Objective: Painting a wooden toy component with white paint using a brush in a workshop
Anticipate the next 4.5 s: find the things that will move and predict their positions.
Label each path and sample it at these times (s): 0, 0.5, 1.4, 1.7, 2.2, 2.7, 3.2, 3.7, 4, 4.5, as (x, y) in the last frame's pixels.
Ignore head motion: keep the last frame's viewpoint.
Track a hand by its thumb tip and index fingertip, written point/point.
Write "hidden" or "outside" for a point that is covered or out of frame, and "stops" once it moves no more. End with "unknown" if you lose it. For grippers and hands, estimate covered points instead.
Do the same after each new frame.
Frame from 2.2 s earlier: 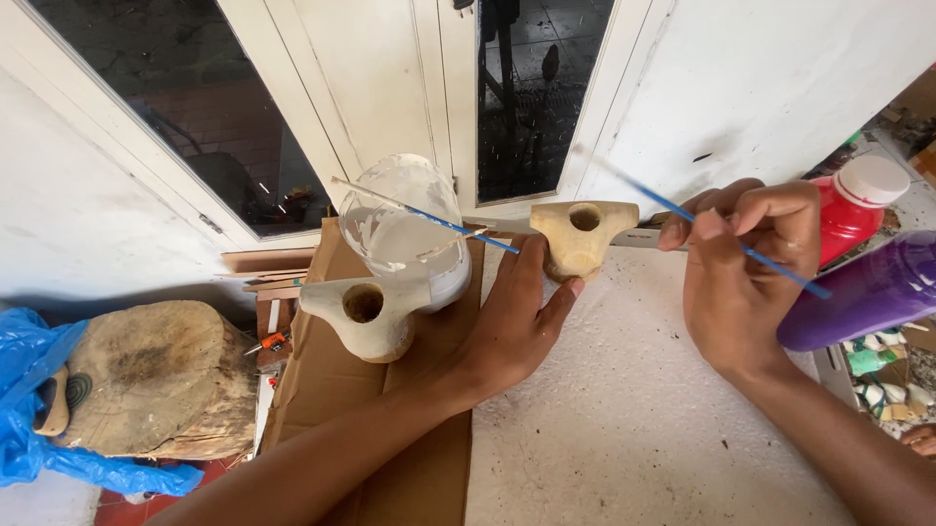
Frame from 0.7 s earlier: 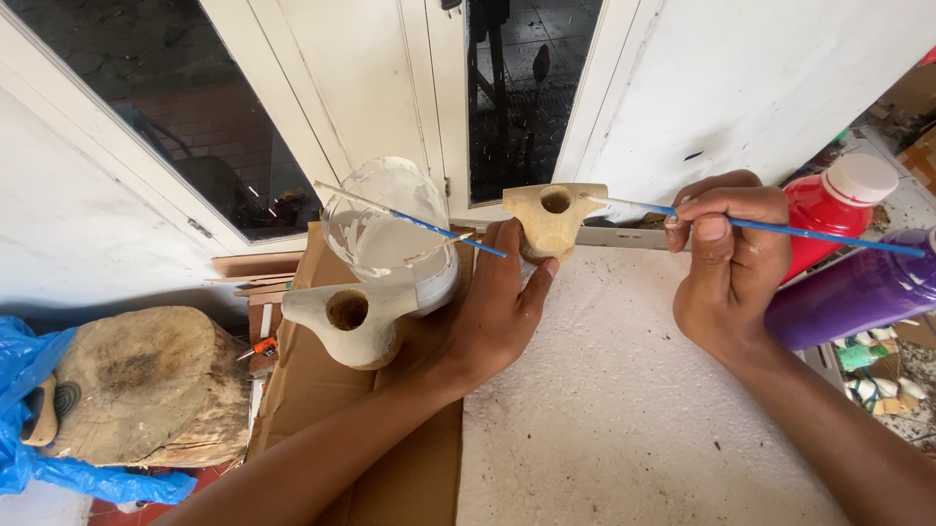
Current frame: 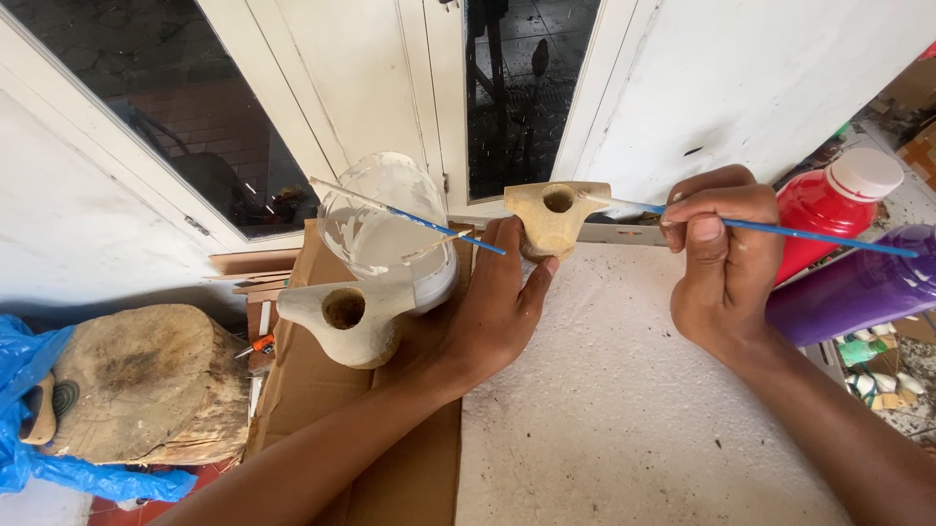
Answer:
thin blue-handled paintbrush: (746, 225) (737, 217) (664, 263) (709, 238) (748, 204) (757, 204) (755, 213) (755, 212) (783, 198) (763, 205)
right hand: (706, 212)/(683, 213) (701, 208)/(677, 207) (655, 240)/(615, 251) (688, 222)/(678, 209) (714, 195)/(691, 197) (729, 199)/(706, 201) (725, 208)/(705, 209) (720, 206)/(700, 205) (759, 193)/(733, 196) (736, 201)/(712, 201)

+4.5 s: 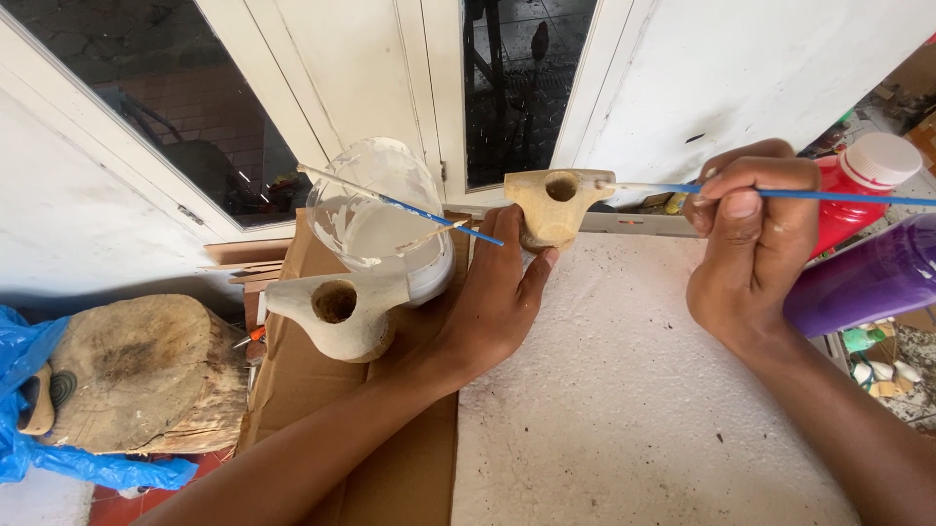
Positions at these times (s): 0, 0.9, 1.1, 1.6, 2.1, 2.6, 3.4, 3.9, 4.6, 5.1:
thin blue-handled paintbrush: (775, 193) (796, 183) (772, 191) (778, 185) (788, 179) (792, 185) (765, 201) (769, 203) (792, 183) (788, 177)
right hand: (746, 188)/(720, 188) (776, 175)/(750, 180) (739, 182)/(715, 188) (751, 178)/(727, 179) (769, 173)/(740, 177) (771, 177)/(745, 182) (733, 197)/(706, 197) (734, 200)/(712, 198) (763, 176)/(735, 181) (754, 167)/(726, 175)

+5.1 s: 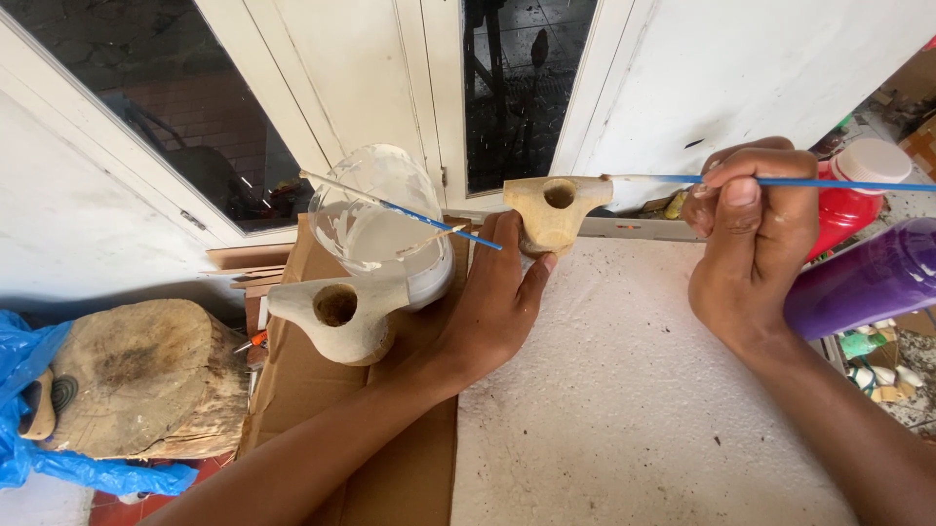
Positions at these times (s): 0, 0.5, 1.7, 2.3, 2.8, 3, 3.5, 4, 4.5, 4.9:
thin blue-handled paintbrush: (778, 183) (681, 244) (642, 251) (654, 260) (647, 261) (624, 265) (610, 281) (647, 273) (751, 199) (749, 194)
right hand: (744, 173)/(718, 181) (659, 228)/(631, 227) (639, 243)/(621, 242) (648, 271)/(636, 263) (642, 237)/(629, 234) (610, 248)/(614, 248) (604, 262)/(594, 274) (641, 242)/(608, 259) (707, 182)/(694, 175) (717, 187)/(683, 184)

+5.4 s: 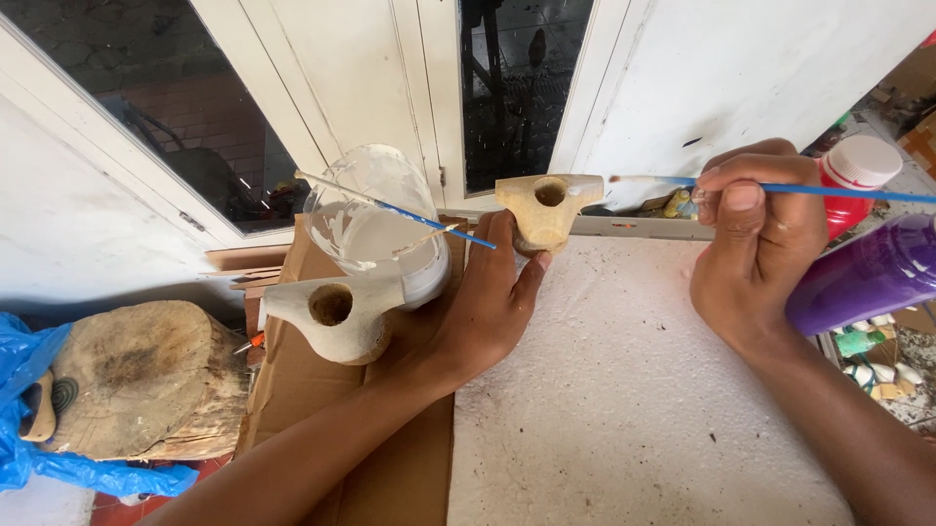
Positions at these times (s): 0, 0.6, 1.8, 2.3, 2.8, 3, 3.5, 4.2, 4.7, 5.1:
thin blue-handled paintbrush: (781, 188) (780, 199) (763, 214) (766, 214) (778, 209) (738, 213) (737, 218) (748, 209) (745, 216) (774, 211)
right hand: (745, 178)/(713, 185) (744, 190)/(711, 193) (724, 208)/(695, 207) (731, 206)/(701, 205) (742, 198)/(715, 196) (700, 205)/(671, 202) (699, 208)/(668, 203) (707, 200)/(677, 198) (708, 211)/(680, 205) (731, 200)/(703, 201)

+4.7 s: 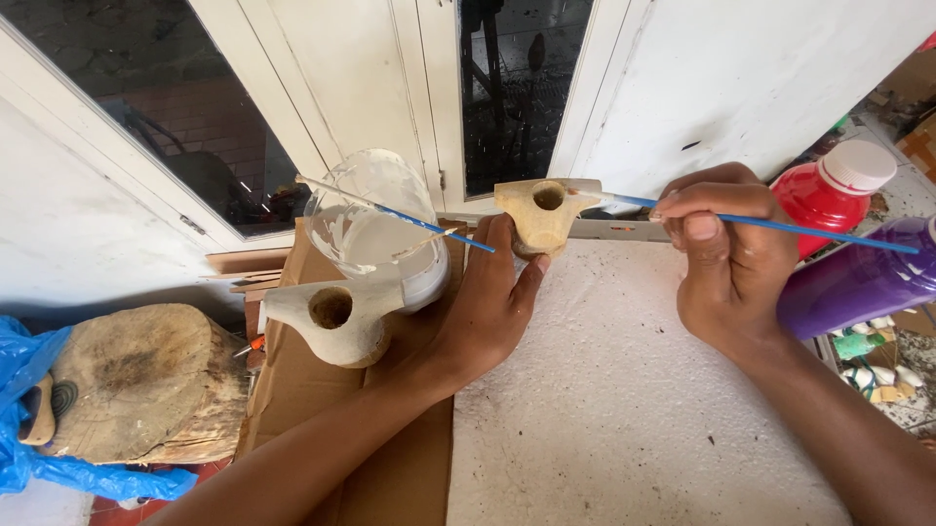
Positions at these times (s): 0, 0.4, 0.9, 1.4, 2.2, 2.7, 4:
thin blue-handled paintbrush: (741, 219) (770, 215) (773, 219) (777, 209) (739, 220) (671, 159) (448, 106)
left hand: (542, 258)/(528, 247) (541, 257)/(528, 247) (541, 257)/(528, 248) (541, 257)/(528, 248) (542, 257)/(527, 251) (538, 258)/(525, 247) (528, 254)/(510, 250)
right hand: (705, 214)/(677, 209) (727, 204)/(700, 205) (730, 207)/(700, 207) (730, 199)/(699, 204) (732, 214)/(686, 206) (657, 149)/(679, 137) (446, 97)/(446, 95)

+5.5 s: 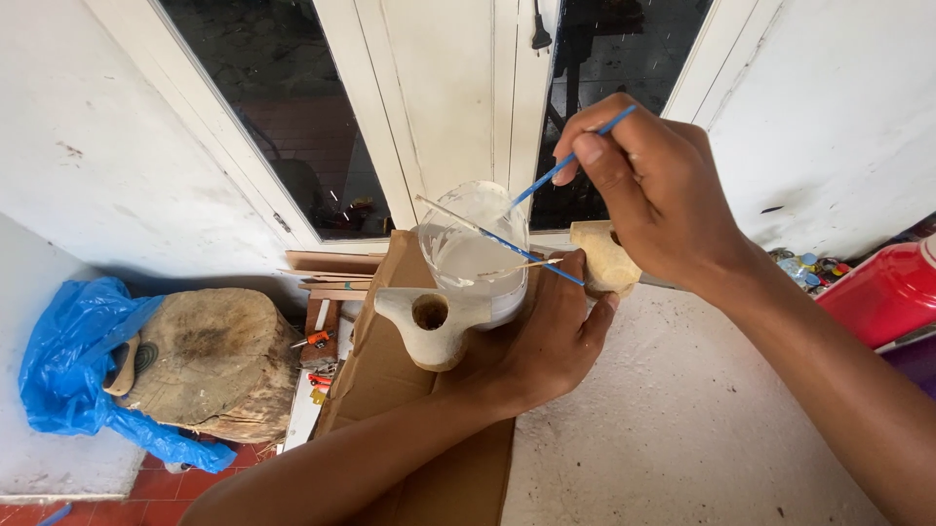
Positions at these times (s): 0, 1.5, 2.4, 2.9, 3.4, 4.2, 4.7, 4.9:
thin blue-handled paintbrush: (569, 161) (722, 218) (811, 312) (830, 313) (813, 322) (832, 323) (840, 328) (849, 330)
tan wooden toy part with a hole: (605, 259) (631, 258) stops
right hand: (586, 137)/(564, 156) (758, 230)/(731, 219) (810, 303)/(826, 297) (797, 302)/(806, 296) (768, 302)/(765, 301) (796, 297)/(781, 305) (793, 299)/(778, 303) (811, 303)/(800, 307)

